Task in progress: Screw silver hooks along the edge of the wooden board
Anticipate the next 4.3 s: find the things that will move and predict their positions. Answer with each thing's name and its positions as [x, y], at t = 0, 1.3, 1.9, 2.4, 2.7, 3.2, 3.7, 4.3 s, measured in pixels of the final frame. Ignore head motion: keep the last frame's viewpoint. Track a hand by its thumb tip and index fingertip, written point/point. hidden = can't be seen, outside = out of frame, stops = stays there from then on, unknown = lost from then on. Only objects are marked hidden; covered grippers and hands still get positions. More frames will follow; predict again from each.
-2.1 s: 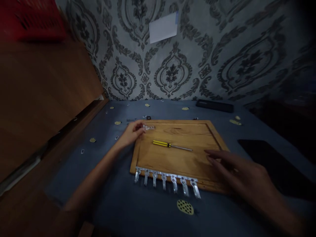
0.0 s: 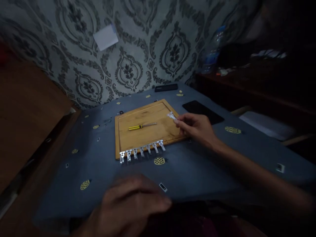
silver metal hook: [172, 117] [188, 131] [187, 130] [185, 131] [181, 134] [177, 141] [172, 141] [170, 141]
right hand: [171, 121]/[176, 125] [187, 132]/[193, 136] [185, 130]/[192, 135] [184, 133]/[190, 137] [183, 137]/[186, 142] [178, 145]/[181, 152] [173, 146]/[174, 152] [171, 146]/[173, 152]

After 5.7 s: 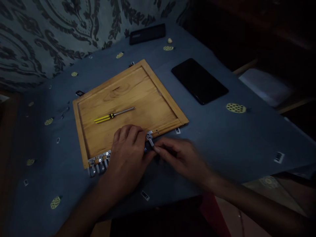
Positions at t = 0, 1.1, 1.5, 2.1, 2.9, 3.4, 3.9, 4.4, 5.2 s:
right hand: [155, 146]/[157, 157] [163, 144]/[152, 141] stops

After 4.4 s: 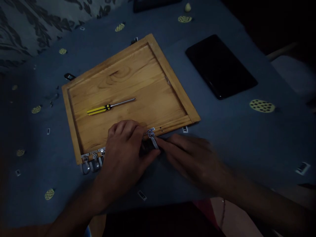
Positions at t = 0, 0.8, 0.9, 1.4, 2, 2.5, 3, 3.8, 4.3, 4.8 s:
right hand: [166, 148]/[153, 141] [165, 147]/[152, 142] [165, 147]/[153, 142] [164, 147]/[152, 142] [168, 144]/[152, 146] [168, 143]/[153, 146] [166, 144]/[153, 146] [169, 141]/[150, 133] [168, 143]/[151, 138] [166, 145]/[151, 141]

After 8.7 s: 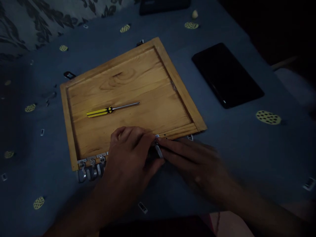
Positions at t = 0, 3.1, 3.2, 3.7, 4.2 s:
left hand: [157, 154]/[157, 141] [41, 102]/[37, 100] [40, 107]/[41, 107] [147, 137]/[146, 140] [153, 135]/[149, 140]

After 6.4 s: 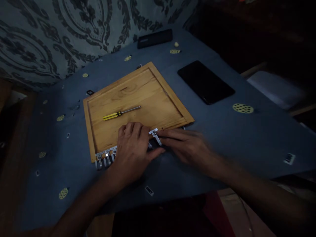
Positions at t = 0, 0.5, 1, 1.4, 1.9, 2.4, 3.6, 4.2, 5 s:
yellow and black screwdriver: [122, 113] [122, 113] [122, 113] [122, 113] [122, 113] [123, 114] [180, 110] [175, 112] [158, 115]
left hand: [163, 148]/[151, 132] [163, 145]/[150, 135] [163, 146]/[152, 134] [163, 145]/[154, 134] [163, 147]/[153, 134] [165, 147]/[154, 127] [161, 145]/[153, 134] stops
right hand: [168, 140]/[155, 143] [167, 140]/[154, 142] [165, 141]/[155, 141] [167, 141]/[154, 144] [171, 124]/[154, 123] [115, 117]/[114, 117] [173, 108]/[173, 101] [166, 116]/[170, 110] [145, 120]/[145, 108]

